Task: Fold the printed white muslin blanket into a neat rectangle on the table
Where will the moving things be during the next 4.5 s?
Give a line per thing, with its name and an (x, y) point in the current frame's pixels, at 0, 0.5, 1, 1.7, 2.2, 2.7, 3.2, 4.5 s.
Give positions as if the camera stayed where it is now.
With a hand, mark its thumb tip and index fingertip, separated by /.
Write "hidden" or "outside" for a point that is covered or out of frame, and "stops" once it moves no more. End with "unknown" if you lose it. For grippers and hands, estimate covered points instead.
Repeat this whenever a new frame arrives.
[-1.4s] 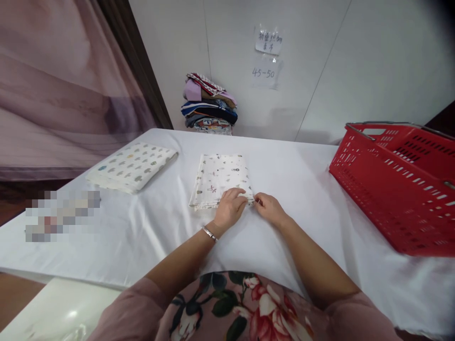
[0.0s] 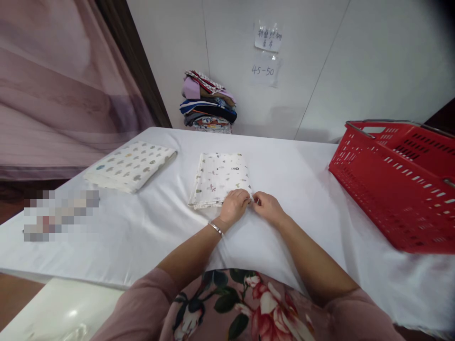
left hand: (249, 199)/(249, 200) (243, 204)/(245, 206) (247, 202)/(247, 205) (245, 200)/(246, 206) (247, 201)/(248, 206) (246, 204)/(249, 205) (236, 200)/(241, 194) (190, 206)/(200, 197)

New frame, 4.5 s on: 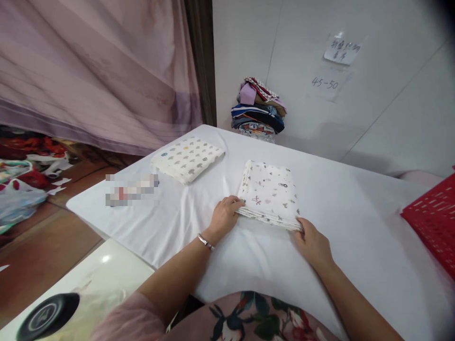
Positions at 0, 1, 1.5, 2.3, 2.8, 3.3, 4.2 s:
left hand: (234, 212)/(245, 205) (240, 205)/(234, 213) (240, 205)/(235, 211) (240, 206)/(235, 211) (240, 202)/(236, 211) (239, 207)/(235, 214) (240, 210)/(235, 216)
right hand: (299, 231)/(296, 219) (246, 210)/(244, 214) (244, 213)/(242, 214) (242, 217)/(242, 216) (248, 206)/(249, 211) (244, 209)/(243, 212) (255, 193)/(245, 192)

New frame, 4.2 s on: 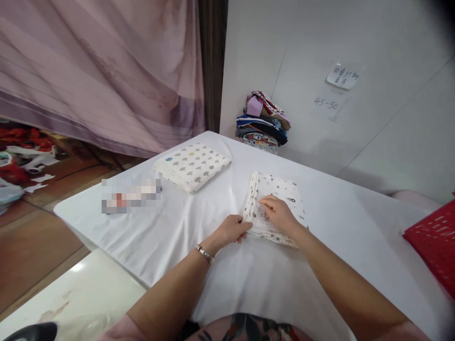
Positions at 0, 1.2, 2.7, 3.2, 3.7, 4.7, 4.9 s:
right hand: (266, 206)/(256, 205) (263, 197)/(257, 199) (258, 188)/(253, 180) (256, 182)/(257, 175) (254, 176)/(256, 173) (253, 184)/(255, 176) (253, 184)/(255, 176)

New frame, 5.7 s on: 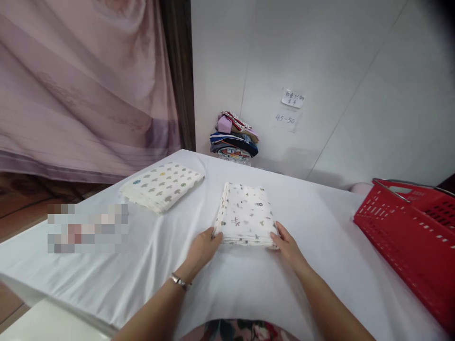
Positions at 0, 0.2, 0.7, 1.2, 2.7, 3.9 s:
left hand: (219, 233)/(216, 242) (223, 235)/(218, 246) (237, 221)/(234, 211) (238, 220)/(235, 210) (234, 200)/(227, 204) (228, 215)/(224, 220)
right hand: (271, 233)/(275, 222) (274, 231)/(277, 220) (274, 231)/(271, 218) (263, 235)/(262, 223) (261, 220)/(261, 211) (266, 220)/(265, 210)

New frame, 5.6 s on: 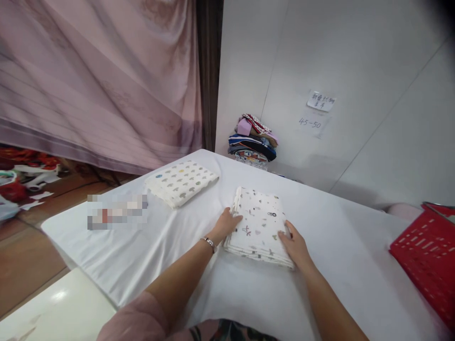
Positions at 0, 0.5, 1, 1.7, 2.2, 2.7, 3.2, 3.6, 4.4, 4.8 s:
printed white muslin blanket: (257, 224) (260, 230) (243, 206) (254, 216) (249, 221) (248, 219) (250, 223) stops
left hand: (240, 217)/(231, 209) (244, 219)/(244, 222) (251, 178)/(247, 177) (248, 238)/(255, 239) (236, 243)/(244, 242) (256, 247)/(255, 242) (221, 240)/(219, 241) (219, 239)/(221, 236) (213, 253)/(222, 230) (208, 240)/(222, 233)
right hand: (279, 232)/(285, 222) (286, 233)/(289, 224) (284, 234)/(285, 224) (305, 229)/(302, 224) (300, 235)/(295, 228) (289, 240)/(286, 231) (289, 244)/(285, 233) (278, 245)/(273, 236) (278, 255)/(262, 238) (281, 254)/(265, 237)

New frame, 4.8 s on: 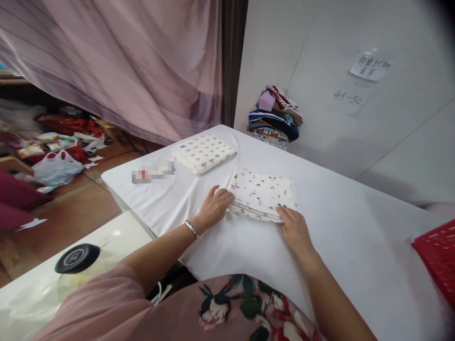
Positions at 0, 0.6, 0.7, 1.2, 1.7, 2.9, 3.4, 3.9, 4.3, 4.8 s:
left hand: (223, 203)/(236, 199) (221, 206)/(220, 208) (224, 205)/(222, 208) (223, 207)/(222, 211) (224, 204)/(223, 210) (220, 212)/(223, 212) (221, 206)/(221, 210) (229, 199)/(223, 207) (230, 202)/(223, 198) (234, 183)/(232, 182)
right hand: (289, 224)/(276, 209) (263, 212)/(256, 205) (252, 208)/(246, 203) (236, 204)/(232, 205) (232, 209)/(231, 207) (232, 209)/(232, 212) (231, 212)/(229, 210) (233, 213)/(230, 212) (234, 216)/(225, 210) (232, 221)/(223, 212)

